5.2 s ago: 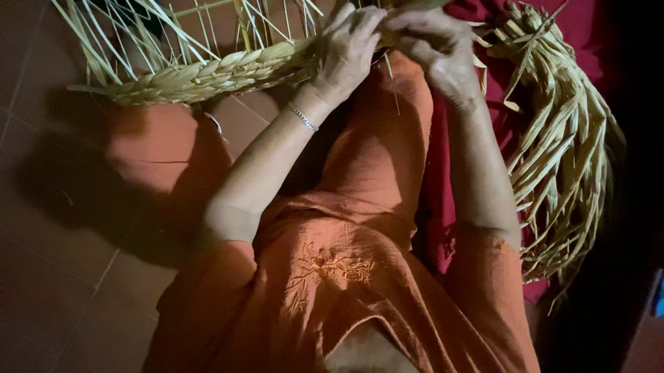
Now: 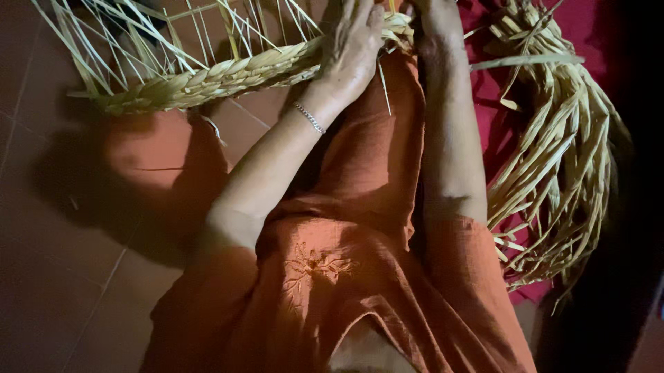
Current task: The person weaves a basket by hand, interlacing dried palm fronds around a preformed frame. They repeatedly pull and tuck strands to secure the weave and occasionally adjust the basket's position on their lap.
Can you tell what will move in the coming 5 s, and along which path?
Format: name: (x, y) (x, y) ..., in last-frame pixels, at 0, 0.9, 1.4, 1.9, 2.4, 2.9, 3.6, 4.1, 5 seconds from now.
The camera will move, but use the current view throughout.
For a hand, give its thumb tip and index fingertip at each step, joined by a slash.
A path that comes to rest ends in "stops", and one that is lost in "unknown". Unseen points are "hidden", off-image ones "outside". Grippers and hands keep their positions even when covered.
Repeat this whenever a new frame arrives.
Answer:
partly woven palm basket: (249, 70) (258, 58) (246, 55) (234, 4) (249, 64) (281, 58) (275, 44) (303, 42) (292, 60)
long dried palm frond: hidden hidden hidden hidden hidden hidden hidden (300, 289) (235, 329)
left hand: (371, 21)/outside outside outside outside (163, 47)/(158, 48) (235, 96)/(209, 65) (210, 57)/(215, 65) (214, 67)/(226, 72) (182, 79)/(203, 81)
right hand: outside outside outside outside (287, 124)/(286, 118) (371, 20)/(382, 6) (349, 17)/outside (270, 255)/(250, 222) (296, 39)/(305, 38)

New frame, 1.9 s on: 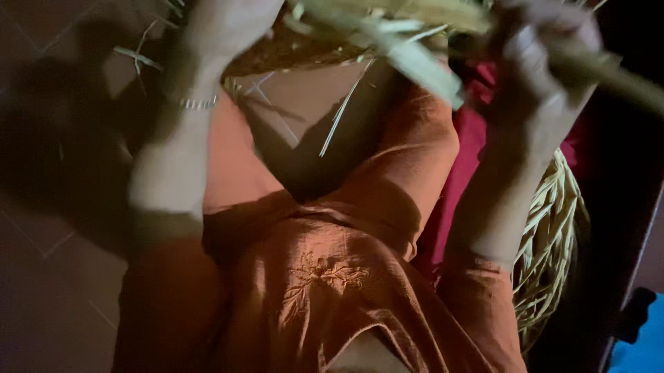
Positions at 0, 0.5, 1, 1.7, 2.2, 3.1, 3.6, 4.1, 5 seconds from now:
partly woven palm basket: (337, 36) (337, 82) (360, 86) (360, 75) (376, 81) (367, 91) (354, 90) (351, 94) (375, 92)
long dried palm frond: hidden hidden hidden hidden (306, 294) (232, 321) (210, 316) (213, 317) (214, 322)
left hand: outside/(278, 11) (247, 48)/(241, 47) (290, 106)/(288, 74) (288, 68)/(284, 77) (292, 76)/(294, 84) (270, 76)/(281, 83) (274, 104)/(276, 92) (273, 99)/(274, 76) (271, 96)/(258, 78)
right hand: (511, 44)/(521, 35) (377, 131)/(376, 127) (458, 79)/(462, 73) (446, 71)/(463, 58) (307, 245)/(299, 210) (374, 77)/(380, 79) (382, 57)/(393, 54) (282, 118)/(275, 98) (275, 101)/(282, 94)

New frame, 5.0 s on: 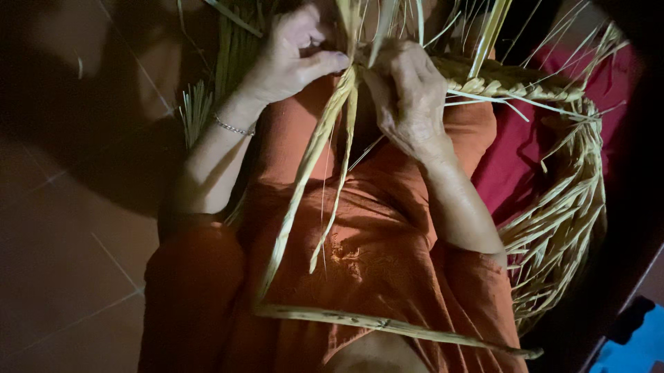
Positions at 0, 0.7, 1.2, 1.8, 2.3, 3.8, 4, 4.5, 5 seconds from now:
partly woven palm basket: (462, 75) (487, 77) (472, 75) (469, 75) (471, 79) (466, 71) (457, 70) stops
long dried palm frond: (272, 269) (336, 290) (384, 283) (403, 283) (400, 287) (402, 285) (397, 284) (488, 192) (514, 42)
left hand: (347, 59)/(338, 37) (346, 66)/(376, 51) (370, 67)/(366, 68) (366, 42)/(364, 39) (366, 68)/(364, 61) (362, 58)/(351, 8) (338, 64)/(339, 50) (379, 76)/(381, 63) (376, 74)/(384, 77)
right hand: (361, 66)/(374, 59) (410, 46)/(415, 40) (425, 83)/(443, 70) (390, 130)/(402, 114) (380, 118)/(366, 122) (408, 59)/(407, 48) (426, 44)/(429, 38) (429, 54)/(434, 45) (411, 66)/(416, 66)

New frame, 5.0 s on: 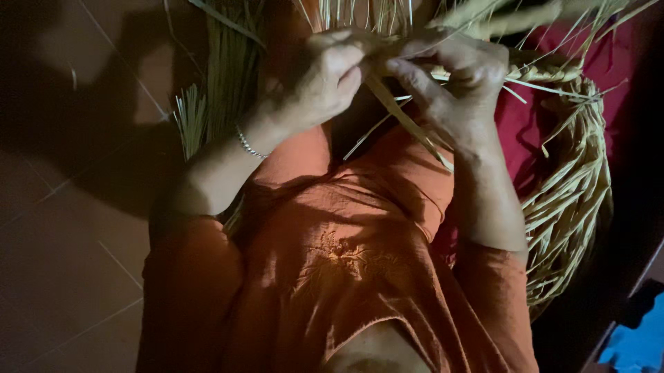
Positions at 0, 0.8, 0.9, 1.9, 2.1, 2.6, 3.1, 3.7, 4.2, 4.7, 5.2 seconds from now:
partly woven palm basket: (446, 57) (448, 59) (445, 66) (444, 56) (434, 53) (444, 60) (445, 71) (457, 73) (440, 71) stops
long dried palm frond: (498, 23) (510, 107) (490, 136) hidden hidden hidden hidden hidden hidden hidden hidden
left hand: (363, 66)/(371, 68) (375, 44)/(367, 47) (377, 46)/(365, 45) (374, 53)/outside (378, 51)/(377, 15) (399, 61)/(406, 52) (406, 64)/(401, 63) (375, 84)/(413, 75) (393, 86)/(403, 57) (386, 57)/(389, 60) (408, 77)/(395, 77)
right hand: (395, 55)/(400, 54) (420, 83)/(422, 74) (399, 110)/(413, 106) (404, 59)/(412, 46) (427, 58)/(436, 45) (428, 60)/(431, 53) (383, 139)/(402, 114) (433, 99)/(428, 83) (478, 66)/(476, 46) (442, 86)/(455, 72) (442, 80)/(453, 69)

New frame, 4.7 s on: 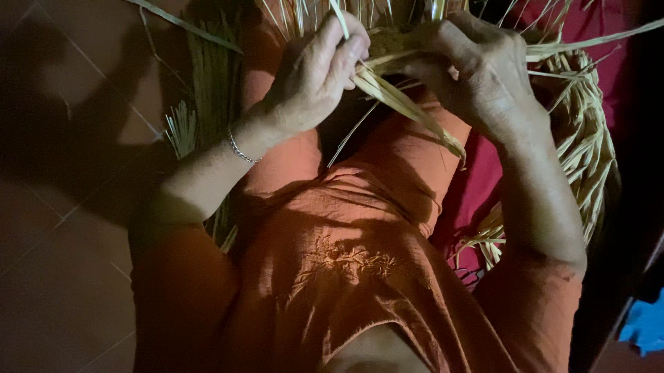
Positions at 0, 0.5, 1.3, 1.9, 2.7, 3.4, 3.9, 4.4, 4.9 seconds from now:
partly woven palm basket: (415, 44) (416, 45) (427, 48) (417, 49) (425, 51) (428, 54) (429, 55) (428, 50) (428, 47)
left hand: (356, 42)/(359, 45) (383, 60)/(369, 62) (386, 51)/(372, 47) (379, 46)/(383, 43) (409, 49)/(397, 46) (407, 56)/(396, 50) (409, 67)/(402, 60) (378, 82)/(401, 66) (392, 67)/(378, 64)
right hand: (417, 65)/(428, 48) (419, 59)/(427, 46) (433, 71)/(417, 88) (429, 35)/(431, 35) (383, 128)/(390, 118) (404, 142)/(411, 120) (414, 122)/(420, 113) (442, 70)/(465, 65) (415, 63)/(428, 50)

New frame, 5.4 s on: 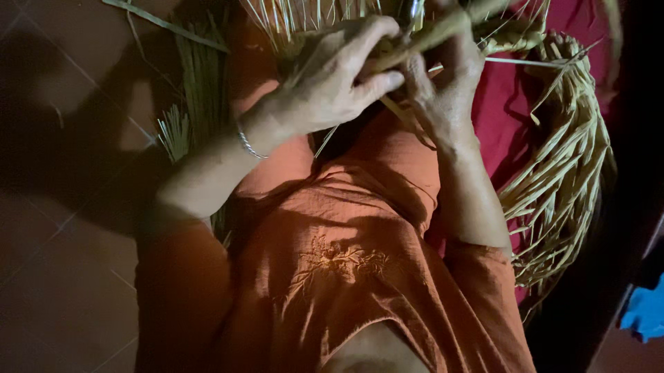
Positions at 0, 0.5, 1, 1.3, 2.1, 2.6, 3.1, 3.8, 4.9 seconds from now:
partly woven palm basket: (415, 36) (411, 41) (405, 44) (404, 43) (408, 44) (404, 38) (413, 45) (398, 38) (400, 38)
left hand: (393, 56)/(391, 40) (382, 42)/(376, 31) (381, 63)/(382, 63) (376, 72)/(369, 70) (386, 45)/(369, 48) (372, 23)/(351, 18) (389, 46)/(402, 22) (390, 46)/outside (388, 30)/outside
right hand: (405, 42)/(421, 16) (398, 84)/(401, 69) (419, 48)/(422, 26) (409, 49)/(430, 43) (396, 119)/(408, 93) (447, 38)/(445, 30) (448, 24)/(470, 3) outside outside

